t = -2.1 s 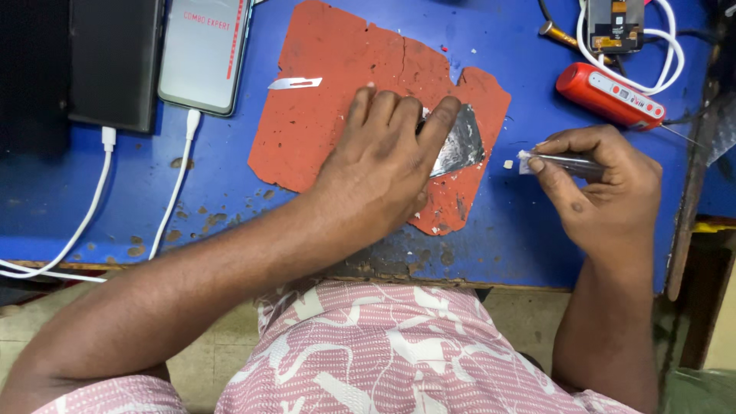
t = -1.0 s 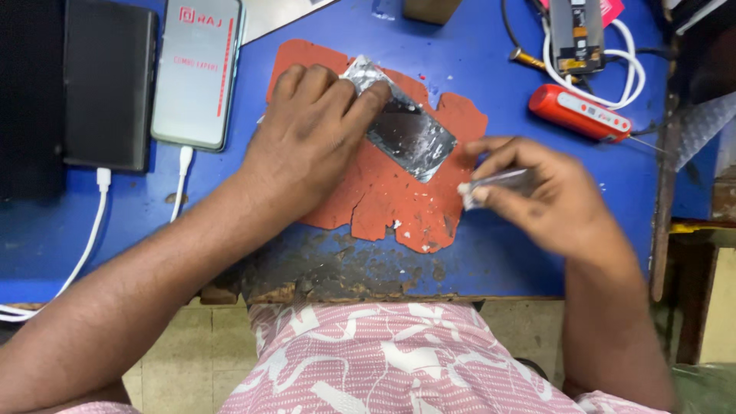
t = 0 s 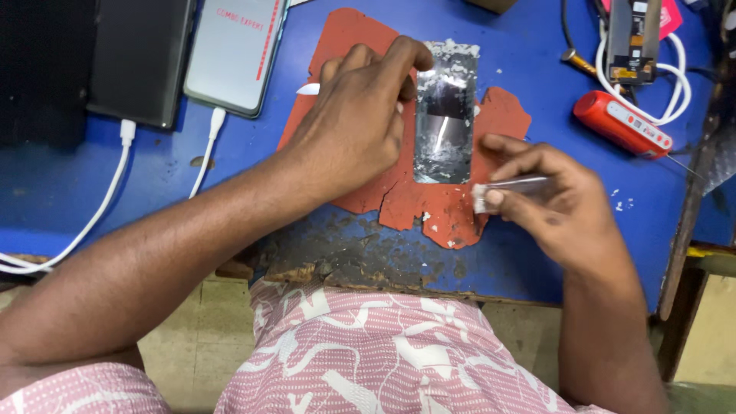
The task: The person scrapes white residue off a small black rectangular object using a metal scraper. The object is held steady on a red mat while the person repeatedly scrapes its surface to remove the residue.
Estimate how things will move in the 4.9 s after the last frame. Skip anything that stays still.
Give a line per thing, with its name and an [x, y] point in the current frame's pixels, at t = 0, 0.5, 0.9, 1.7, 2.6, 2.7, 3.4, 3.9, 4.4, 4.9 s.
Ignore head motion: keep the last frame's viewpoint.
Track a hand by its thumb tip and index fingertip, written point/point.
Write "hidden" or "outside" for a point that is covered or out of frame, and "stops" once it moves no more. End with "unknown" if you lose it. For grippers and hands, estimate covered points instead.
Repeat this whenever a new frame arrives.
black phone screen panel: [445, 113] [432, 115] [430, 113] [448, 140] [476, 134] [475, 134] [413, 140] stops
metal scraper: [511, 189] [450, 224] [434, 232] [480, 266] [542, 194] [528, 177] hidden hidden hidden hidden
left hand: [389, 110]/[425, 63] [373, 107]/[420, 61] [380, 86]/[413, 55] [428, 90]/[459, 57] [440, 120]/[481, 83] [449, 131]/[479, 83] [319, 48]/[335, 7] [330, 62]/[341, 26] [334, 69]/[345, 29] [332, 69]/[339, 44]
right hand: [489, 199]/[495, 181] [435, 237]/[438, 222] [420, 246]/[422, 230] [464, 279]/[465, 263] [536, 190]/[541, 177] [522, 170]/[525, 165] [445, 140]/[429, 129] [434, 134]/[423, 123] [439, 152]/[430, 145] [445, 149]/[428, 138]

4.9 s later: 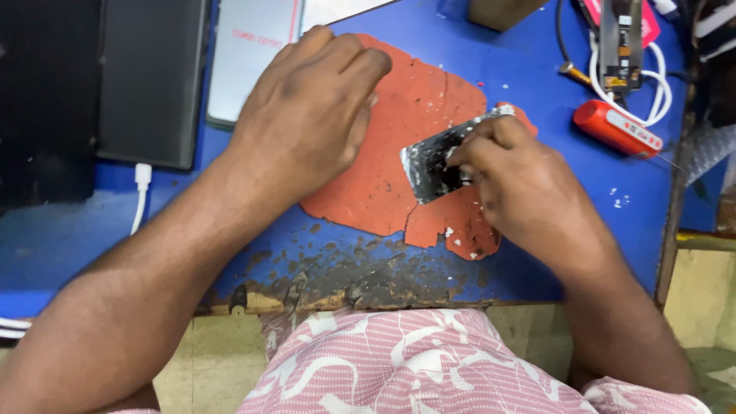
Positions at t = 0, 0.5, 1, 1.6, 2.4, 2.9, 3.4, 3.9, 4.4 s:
metal scraper: hidden hidden hidden [457, 149] [467, 143] [472, 148] [468, 137] [448, 151] hidden
left hand: [367, 100]/[377, 77] [366, 100]/[375, 81] [368, 101]/[378, 82] [353, 103]/[367, 90] [366, 102]/[375, 83] [364, 103]/[376, 84] [352, 106]/[362, 95] [357, 103]/[362, 94] [356, 100]/[366, 88]
right hand: [475, 169]/[458, 159] [492, 150]/[481, 155] [464, 173]/[470, 163] [483, 152]/[455, 134] [485, 159]/[467, 133] [479, 186]/[457, 153] [476, 145]/[465, 128] [457, 160]/[445, 131] [446, 173]/[448, 165]

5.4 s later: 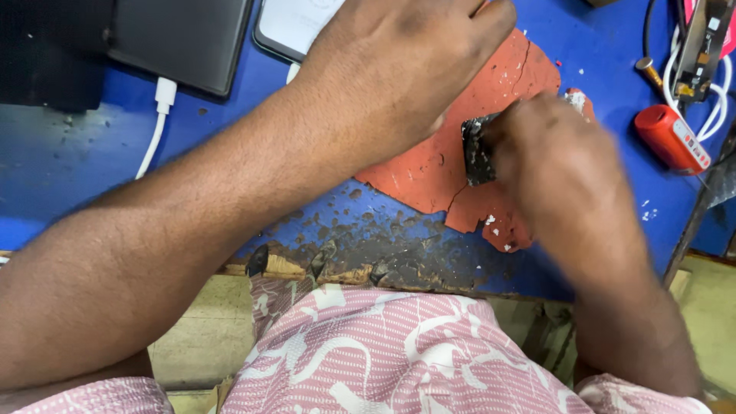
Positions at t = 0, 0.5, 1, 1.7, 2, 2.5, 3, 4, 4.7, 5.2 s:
right hand: [508, 155]/[508, 139] [499, 131]/[509, 119] [505, 150]/[513, 139] [497, 160]/[495, 146] [483, 154]/[492, 146] [499, 150]/[504, 137] [491, 131]/[496, 118] [482, 143]/[486, 131] [482, 148]/[489, 134] [549, 135]/[545, 121]

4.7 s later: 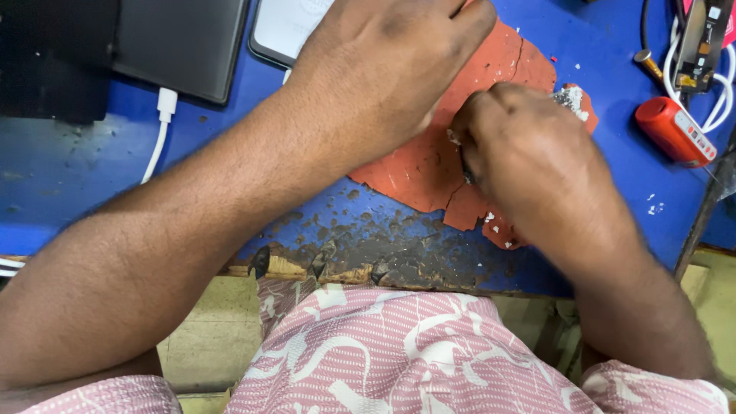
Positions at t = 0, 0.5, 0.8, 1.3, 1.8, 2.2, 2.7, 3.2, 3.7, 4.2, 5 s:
metal scraper: hidden [542, 125] [537, 118] hidden hidden hidden hidden [537, 98] [528, 106] [529, 111] [557, 110]
left hand: [431, 62]/[455, 37] [433, 58]/[455, 36] [425, 52]/[450, 35] [432, 62]/[442, 48] [440, 70]/[432, 61] [430, 74]/[422, 64] [426, 78]/[422, 66] [421, 76]/[416, 71] [425, 77]/[428, 67] [429, 77]/[424, 68] [429, 79]/[421, 67]
right hand: [476, 145]/[482, 131] [542, 130]/[537, 116] [526, 118]/[539, 107] [493, 132]/[496, 116] [506, 129]/[500, 113] [495, 127]/[496, 114] [502, 114]/[499, 105] [544, 101]/[548, 90] [558, 125]/[536, 103] [540, 132]/[529, 110] [538, 114]/[563, 94]

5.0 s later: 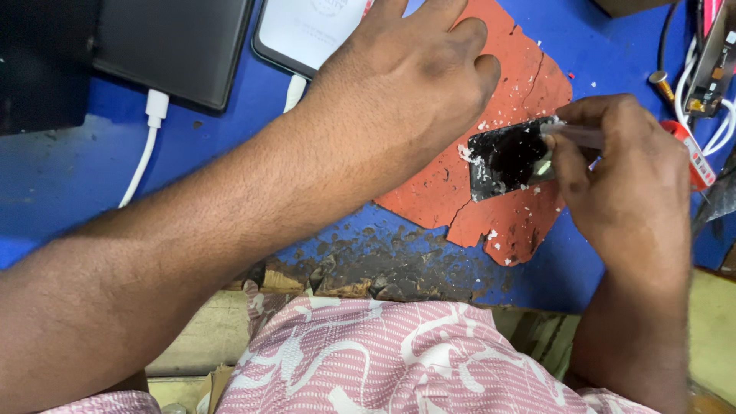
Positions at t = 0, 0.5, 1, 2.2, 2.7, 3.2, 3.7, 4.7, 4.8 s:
metal scraper: [573, 135] [547, 132] [548, 145] [558, 131] [540, 136] [530, 139] [534, 137] hidden hidden
right hand: [552, 136]/[581, 119] [528, 119]/[550, 118] [538, 133]/[554, 127] [550, 120]/[564, 116] [538, 134]/[546, 124] [526, 139]/[538, 127] [524, 138]/[540, 130] [499, 178]/[505, 166] [502, 179]/[505, 168]

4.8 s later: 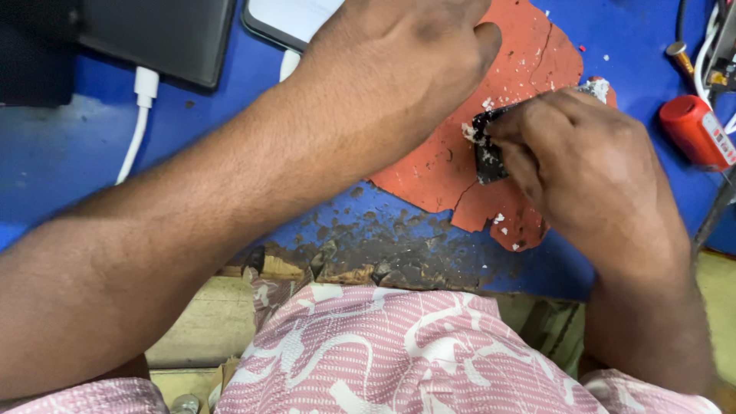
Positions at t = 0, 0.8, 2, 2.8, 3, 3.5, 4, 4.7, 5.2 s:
metal scraper: hidden [487, 158] [504, 141] [505, 160] [527, 142] [530, 132] [522, 123] [496, 137] [499, 131]
right hand: [506, 156]/[508, 143] [499, 169]/[509, 153] [522, 168]/[524, 151] [524, 185]/[521, 166] [528, 161]/[540, 148] [523, 155]/[531, 147] [528, 135]/[536, 128] [485, 146]/[493, 131] [504, 140]/[514, 131]

